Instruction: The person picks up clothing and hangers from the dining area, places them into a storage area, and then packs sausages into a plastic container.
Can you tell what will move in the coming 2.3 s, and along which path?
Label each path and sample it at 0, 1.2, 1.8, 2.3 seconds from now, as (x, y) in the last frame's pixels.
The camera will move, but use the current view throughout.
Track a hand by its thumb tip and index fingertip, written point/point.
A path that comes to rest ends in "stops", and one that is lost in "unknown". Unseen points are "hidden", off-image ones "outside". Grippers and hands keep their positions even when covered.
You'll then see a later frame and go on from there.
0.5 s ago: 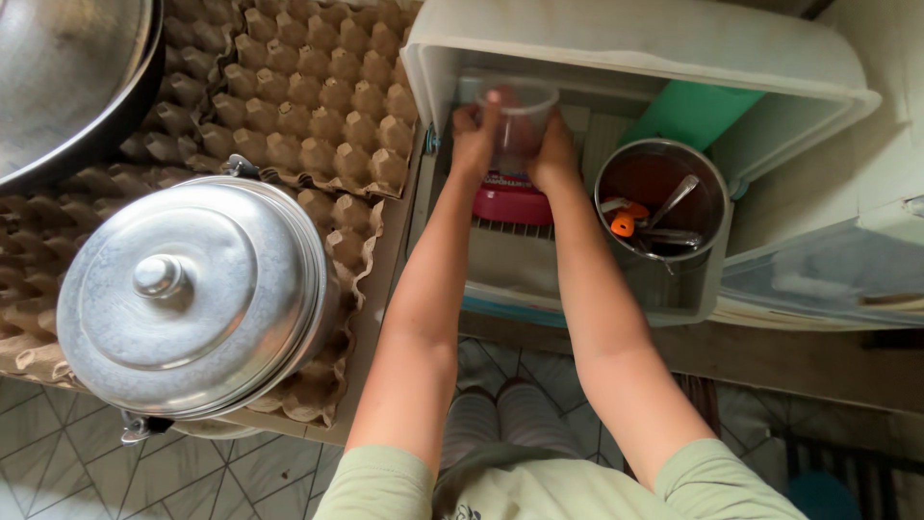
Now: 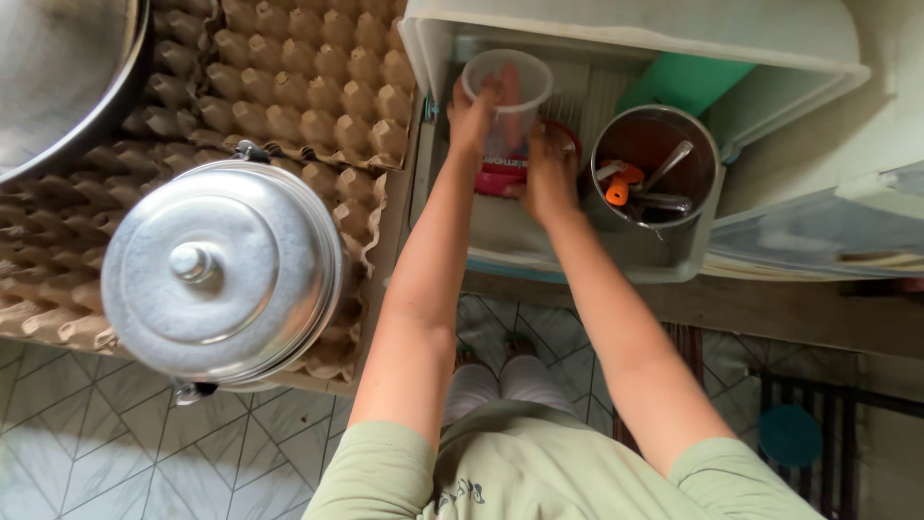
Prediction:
clear plastic cup: (507, 101) (511, 163) stops
red-lidded plastic tub: (520, 163) (525, 208) stops
translucent dish cabinet lid: (632, 32) (626, 27) (614, 158) (614, 147)
left hand: (492, 87)/(470, 68) (529, 96)/(533, 20) (500, 271)/(506, 257) (500, 288)/(490, 262)
right hand: (505, 195)/(531, 131) (704, 99)/(732, 55) (640, 276)/(645, 292) (554, 333)/(546, 325)

